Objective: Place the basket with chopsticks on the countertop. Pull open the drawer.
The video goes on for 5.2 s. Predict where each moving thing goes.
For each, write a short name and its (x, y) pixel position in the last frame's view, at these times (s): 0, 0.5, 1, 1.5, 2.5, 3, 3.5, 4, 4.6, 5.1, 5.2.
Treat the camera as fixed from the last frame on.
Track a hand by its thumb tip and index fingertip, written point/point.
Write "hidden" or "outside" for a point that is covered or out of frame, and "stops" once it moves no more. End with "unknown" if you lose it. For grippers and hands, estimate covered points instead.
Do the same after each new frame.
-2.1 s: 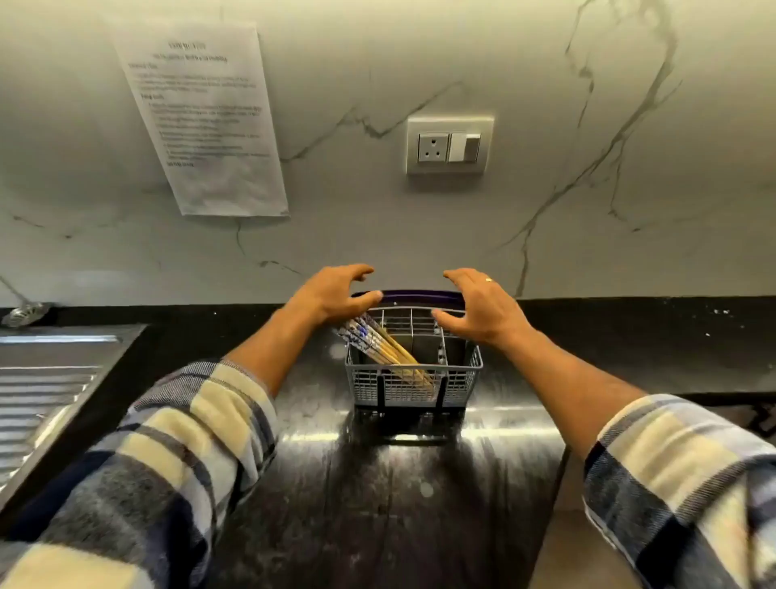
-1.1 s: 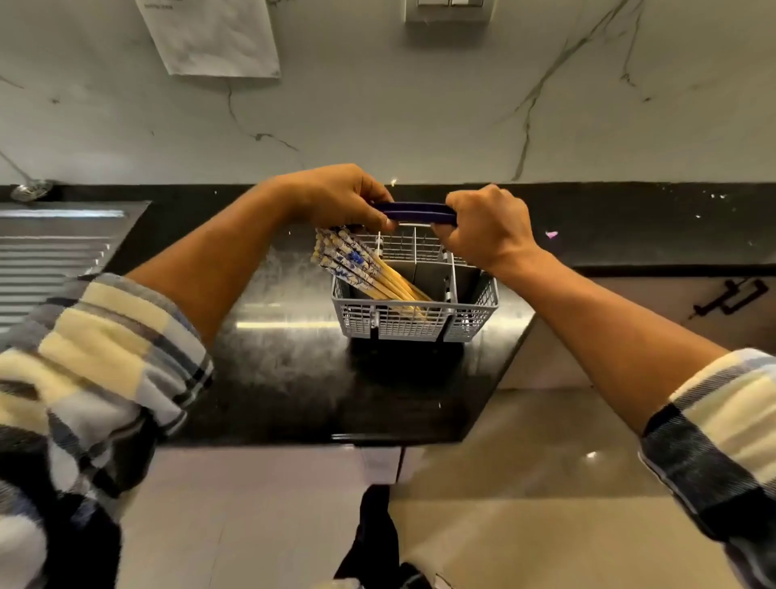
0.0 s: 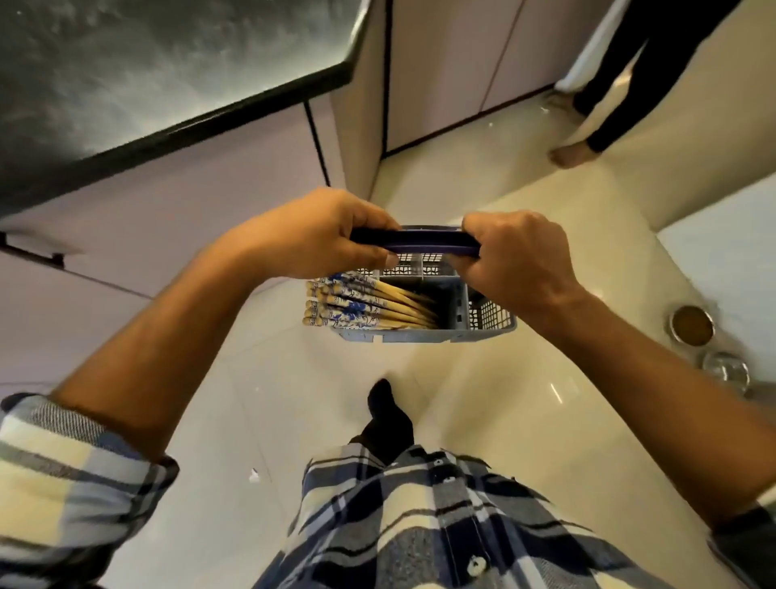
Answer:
grey cutlery basket with purple handle: (422, 295) (701, 530) outside outside hidden hidden hidden hidden hidden hidden hidden
left hand: (400, 261)/(419, 245) outside outside outside unknown
right hand: (461, 266)/(478, 250) outside outside outside unknown

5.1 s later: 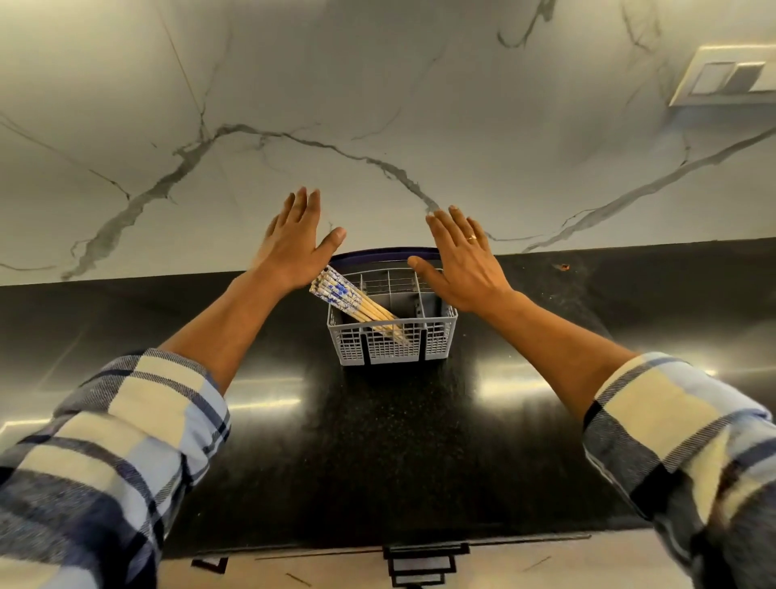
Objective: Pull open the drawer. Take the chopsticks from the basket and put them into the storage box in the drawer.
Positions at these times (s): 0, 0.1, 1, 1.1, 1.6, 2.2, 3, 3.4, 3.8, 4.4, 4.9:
kitchen drawer with black handle: (424, 549) (424, 549) (424, 549) (424, 549) (427, 544) (427, 565) outside outside outside stops
left hand: (341, 230)/(314, 189) (336, 239)/(306, 196) outside/(351, 561) outside/(377, 584) (424, 576)/(430, 531) outside outside outside outside outside/(345, 586) (332, 502)/(288, 421)
right hand: (413, 258)/(434, 217) (415, 267)/(438, 222) outside/(449, 567) outside/(452, 583) outside/(430, 551) outside/(430, 580) outside outside outside outside (404, 516)/(425, 430)

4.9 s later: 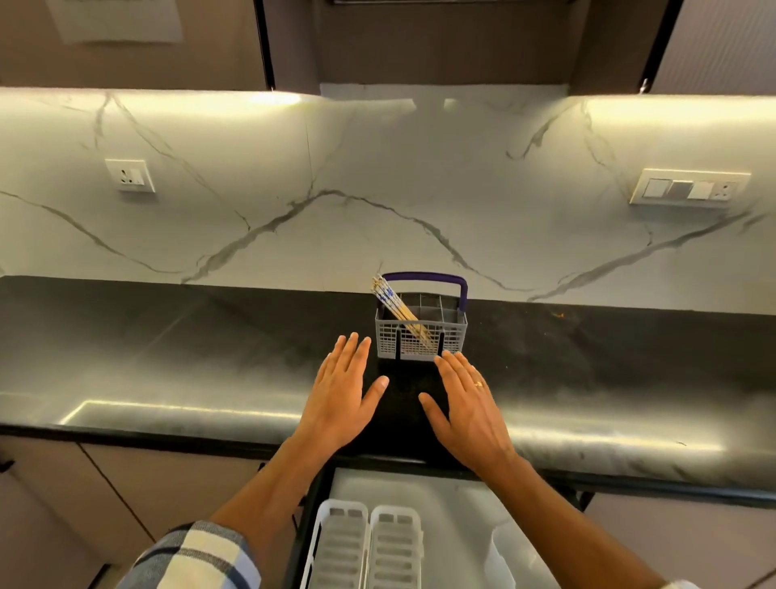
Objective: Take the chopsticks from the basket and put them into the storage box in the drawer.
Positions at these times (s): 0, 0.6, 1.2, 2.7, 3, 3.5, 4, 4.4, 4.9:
pair of blue-patterned wooden chopsticks: hidden hidden hidden (380, 241) (385, 254) (373, 261) (324, 357) (324, 499) (319, 567)
pair of blue-patterned wooden chopsticks: hidden hidden hidden (396, 235) (401, 241) (383, 261) (380, 366) (384, 519) (372, 588)
left hand: (382, 368)/(362, 328) (370, 301)/(366, 297) (388, 295)/(387, 297) (379, 207)/(382, 202) (385, 213)/(387, 206) (377, 213)/(378, 208) (326, 314)/(331, 308) (332, 457)/(336, 451) (329, 524)/(330, 513)
right hand: (419, 383)/(436, 346) (394, 309)/(399, 300) (393, 299)/(393, 296) (386, 215)/(383, 219) (389, 216)/(385, 222) (377, 220)/(372, 227) (378, 335)/(379, 338) (384, 481)/(385, 489) (368, 545)/(374, 554)

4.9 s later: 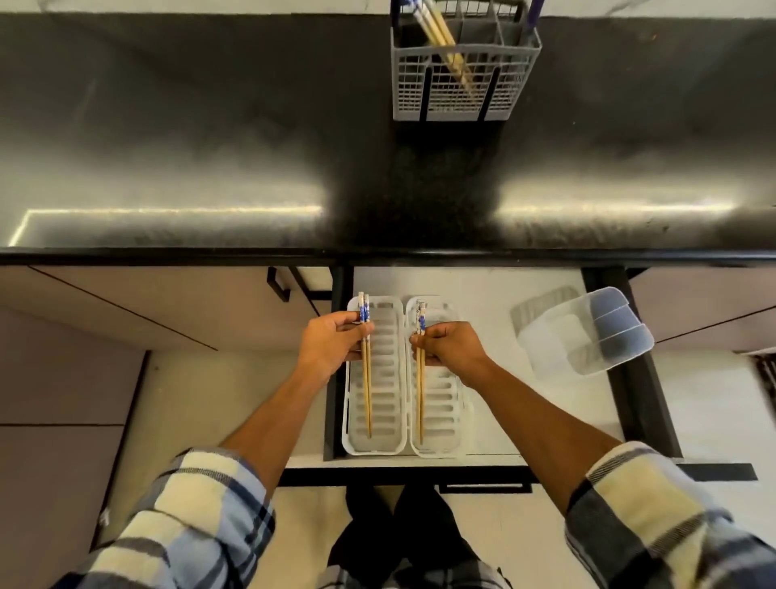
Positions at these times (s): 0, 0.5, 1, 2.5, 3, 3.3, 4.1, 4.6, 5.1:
pair of blue-patterned wooden chopsticks: (367, 367) (371, 379) (371, 385) (360, 378) (360, 381) (360, 382) (364, 372) stops
left hand: (371, 329)/(368, 318) (380, 344)/(377, 331) (372, 335)/(374, 342) (361, 380)/(370, 333) (356, 390)/(365, 346) (357, 390)/(365, 346) (421, 158)/(399, 125) (419, 25)/(407, 30) outside
right hand: (413, 341)/(417, 346) (413, 343)/(412, 344) (418, 358)/(413, 362) (431, 377)/(422, 373) (434, 377)/(424, 375) (433, 379)/(423, 376) (509, 166)/(507, 158) (453, 2)/outside outside

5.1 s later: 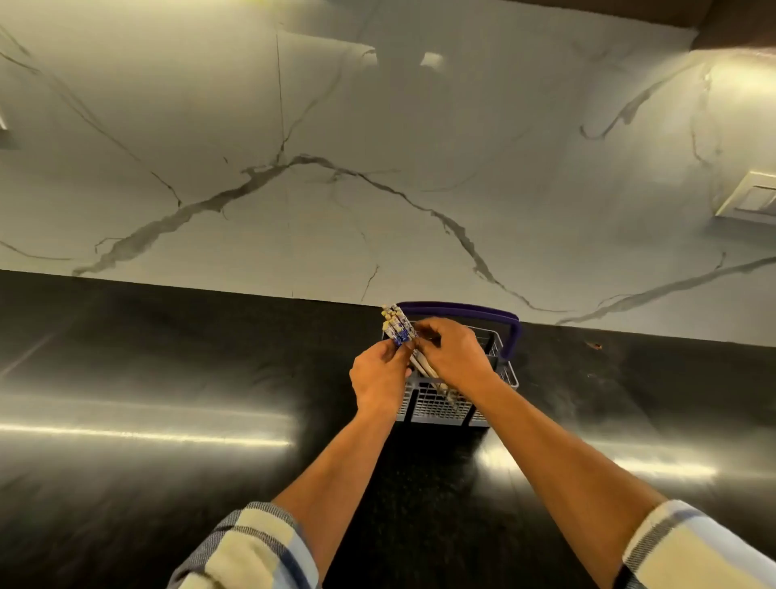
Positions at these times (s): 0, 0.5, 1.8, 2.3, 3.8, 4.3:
pair of blue-patterned wooden chopsticks: hidden hidden (424, 222) (549, 422) outside outside
pair of blue-patterned wooden chopsticks: hidden hidden (509, 259) (648, 408) outside outside
left hand: (410, 339)/(412, 346) (405, 338)/(405, 344) (405, 152)/(407, 151) (519, 234)/(507, 229) outside outside
right hand: (414, 339)/(413, 326) (406, 340)/(408, 335) (494, 200)/(490, 196) (594, 218)/(577, 231) outside outside

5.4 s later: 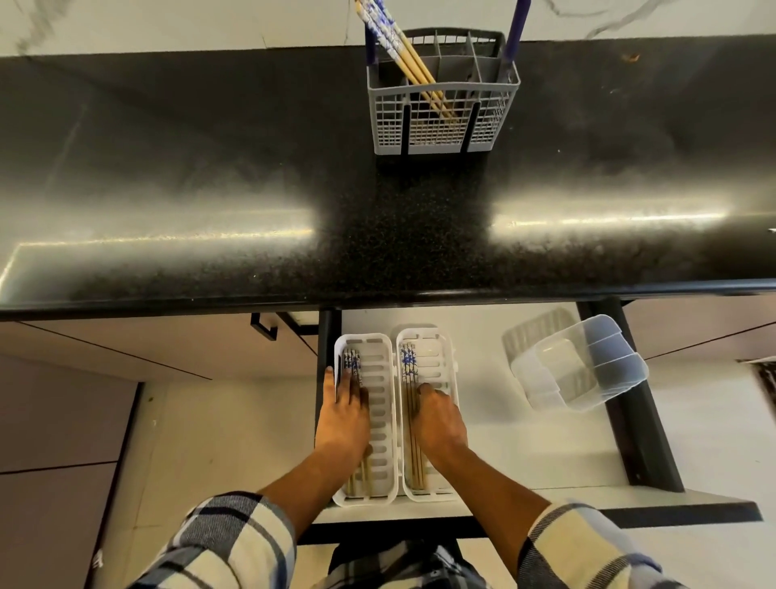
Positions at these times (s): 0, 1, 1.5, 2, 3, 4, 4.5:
pair of blue-patterned wooden chopsticks: (361, 423) (337, 429) (337, 429) hidden hidden hidden hidden
pair of blue-patterned wooden chopsticks: hidden hidden hidden hidden hidden (414, 16) outside
pair of blue-patterned wooden chopsticks: hidden hidden hidden hidden hidden (421, 16) outside
left hand: (367, 437)/(363, 377) (374, 436)/(370, 381) (413, 234)/(407, 173) outside (391, 38)/(399, 44) outside outside
right hand: (422, 407)/(418, 395) (418, 423)/(415, 395) (412, 277)/(421, 251) outside (405, 36)/(401, 49) outside outside

